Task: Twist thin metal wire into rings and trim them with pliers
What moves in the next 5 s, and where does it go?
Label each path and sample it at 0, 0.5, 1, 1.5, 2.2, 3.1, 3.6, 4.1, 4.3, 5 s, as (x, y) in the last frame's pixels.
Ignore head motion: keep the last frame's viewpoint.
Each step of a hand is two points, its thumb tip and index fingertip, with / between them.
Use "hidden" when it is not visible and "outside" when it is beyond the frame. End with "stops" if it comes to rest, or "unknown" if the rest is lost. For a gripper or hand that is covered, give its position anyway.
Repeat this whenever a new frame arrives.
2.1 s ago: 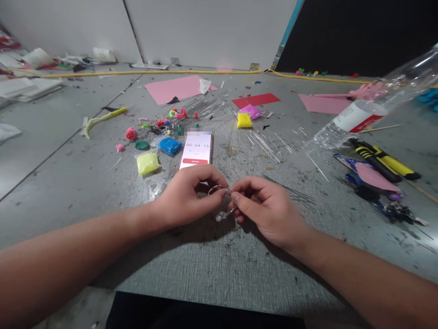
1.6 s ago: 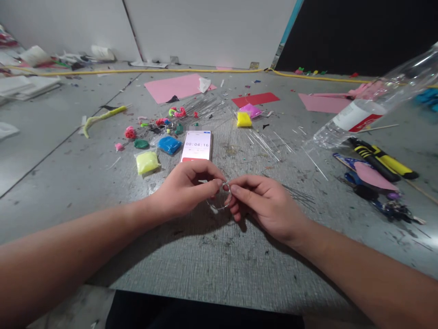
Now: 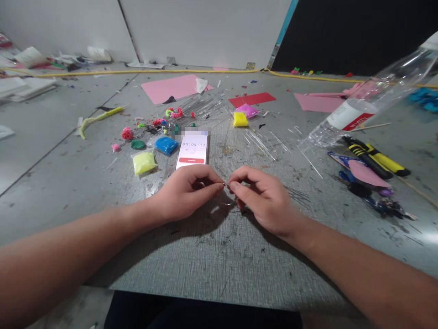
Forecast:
twisted silver wire ring: (227, 195) (225, 192) (227, 193) (229, 193) (230, 190) (228, 197) (233, 205) (235, 213) (234, 211) (235, 193)
left hand: (223, 187)/(221, 193) (220, 186)/(223, 194) (221, 190)/(221, 195) (226, 190)/(224, 197) (230, 188)/(229, 192) (222, 197)/(218, 201) (226, 202)/(227, 203) (228, 212)/(226, 216) (230, 208)/(225, 214) (231, 193)/(228, 194)
right hand: (230, 185)/(230, 192) (223, 193)/(229, 200) (228, 193)/(227, 194) (232, 195)/(231, 196) (236, 191)/(233, 193) (228, 195)/(226, 196) (230, 193)/(227, 201) (232, 202)/(234, 215) (234, 200)/(233, 213) (236, 180)/(241, 200)

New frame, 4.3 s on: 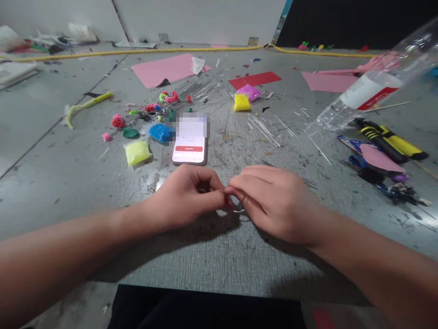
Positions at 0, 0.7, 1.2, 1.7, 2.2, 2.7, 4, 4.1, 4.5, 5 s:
twisted silver wire ring: (235, 201) (235, 182) (235, 182) (233, 166) (234, 180) (229, 169) stops
left hand: (230, 198)/(224, 205) (231, 182)/(227, 183) (227, 178)/(224, 183) (225, 164)/(218, 170) (227, 176)/(221, 183) (223, 164)/(220, 170) (224, 168)/(224, 172) (226, 167)/(224, 173) (224, 169)/(224, 172) (223, 175)/(222, 173)
right hand: (234, 190)/(233, 203) (236, 168)/(242, 189) (235, 164)/(234, 183) (240, 150)/(239, 170) (237, 159)/(238, 180) (239, 163)/(237, 171) (243, 161)/(240, 166) (241, 162)/(237, 165) (240, 165)/(235, 166) (238, 166)/(241, 174)

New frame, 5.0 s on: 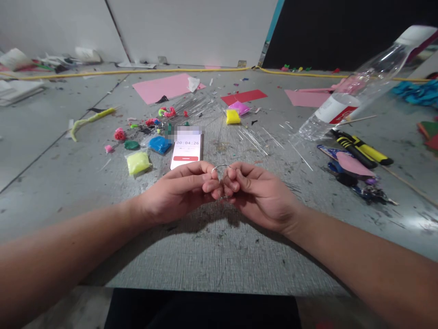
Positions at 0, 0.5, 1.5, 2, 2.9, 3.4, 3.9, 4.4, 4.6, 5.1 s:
twisted silver wire ring: (222, 178) (223, 171) (229, 182) (226, 184) (226, 187) (226, 186) (226, 186) (225, 186) (222, 185) (220, 191)
left hand: (216, 181)/(215, 180) (212, 169)/(214, 169) (225, 195)/(222, 184) (220, 185)/(222, 191) (217, 184)/(218, 192) (217, 182)/(216, 191) (217, 181)/(219, 187) (219, 179)/(218, 190) (215, 174)/(217, 182) (216, 179)/(219, 185)
right hand: (228, 174)/(232, 180) (233, 161)/(228, 168) (218, 177)/(230, 184) (225, 174)/(227, 187) (224, 175)/(222, 183) (223, 174)/(221, 181) (225, 179)/(226, 187) (225, 175)/(223, 183) (217, 183)/(225, 195) (215, 203)/(215, 211)

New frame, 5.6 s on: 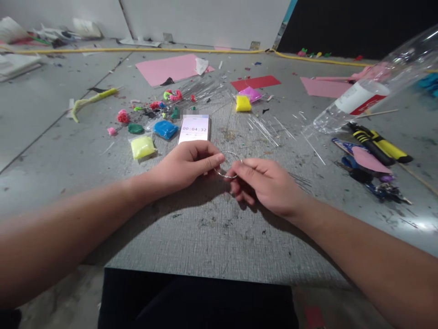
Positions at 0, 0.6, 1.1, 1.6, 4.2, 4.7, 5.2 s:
twisted silver wire ring: (229, 165) (232, 164) (232, 165) (229, 162) (217, 185) (217, 185) (213, 195)
thin straight metal wire: hidden hidden hidden hidden hidden (256, 152) (232, 171)
right hand: (228, 166)/(228, 182) (236, 163)/(252, 173) (236, 164)/(253, 171) (229, 155)/(235, 174) (268, 157)/(253, 162) (259, 153)/(250, 157) (235, 158)/(242, 160)

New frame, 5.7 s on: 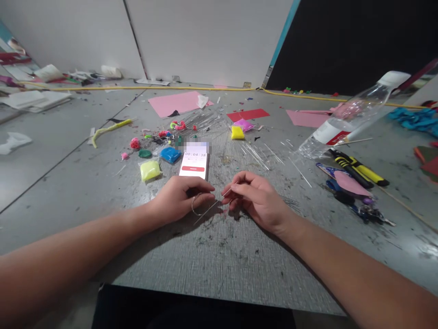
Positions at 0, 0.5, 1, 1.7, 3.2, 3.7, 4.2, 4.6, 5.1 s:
twisted silver wire ring: (202, 204) (219, 197) (213, 195) (212, 198) (217, 196) (221, 192) stops
thin straight metal wire: (211, 207) (222, 209) (215, 186) (225, 184) (221, 187) (222, 181) (222, 184) stops
left hand: (213, 197)/(213, 194) (223, 189)/(215, 189) (218, 188)/(212, 187) (218, 191)/(213, 190) (216, 184)/(214, 187) (218, 184)/(217, 190) stops
right hand: (228, 185)/(234, 186) (229, 186)/(235, 186) (233, 182)/(241, 183) (225, 192)/(229, 189) (223, 194)/(226, 199) (228, 185)/(228, 194) stops

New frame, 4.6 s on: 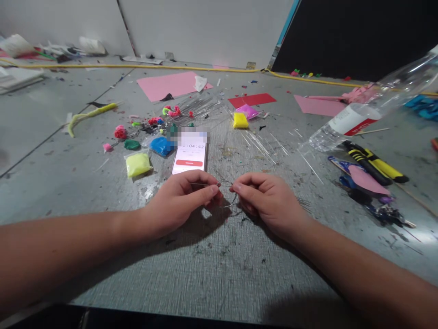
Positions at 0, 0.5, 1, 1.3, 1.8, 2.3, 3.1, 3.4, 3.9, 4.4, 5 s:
left hand: (221, 190)/(219, 190) (219, 188)/(217, 189) (219, 188)/(218, 190) (219, 188)/(219, 191) (219, 188)/(218, 194) (219, 184)/(217, 191) (215, 179)/(215, 186) (216, 182)/(211, 188) stops

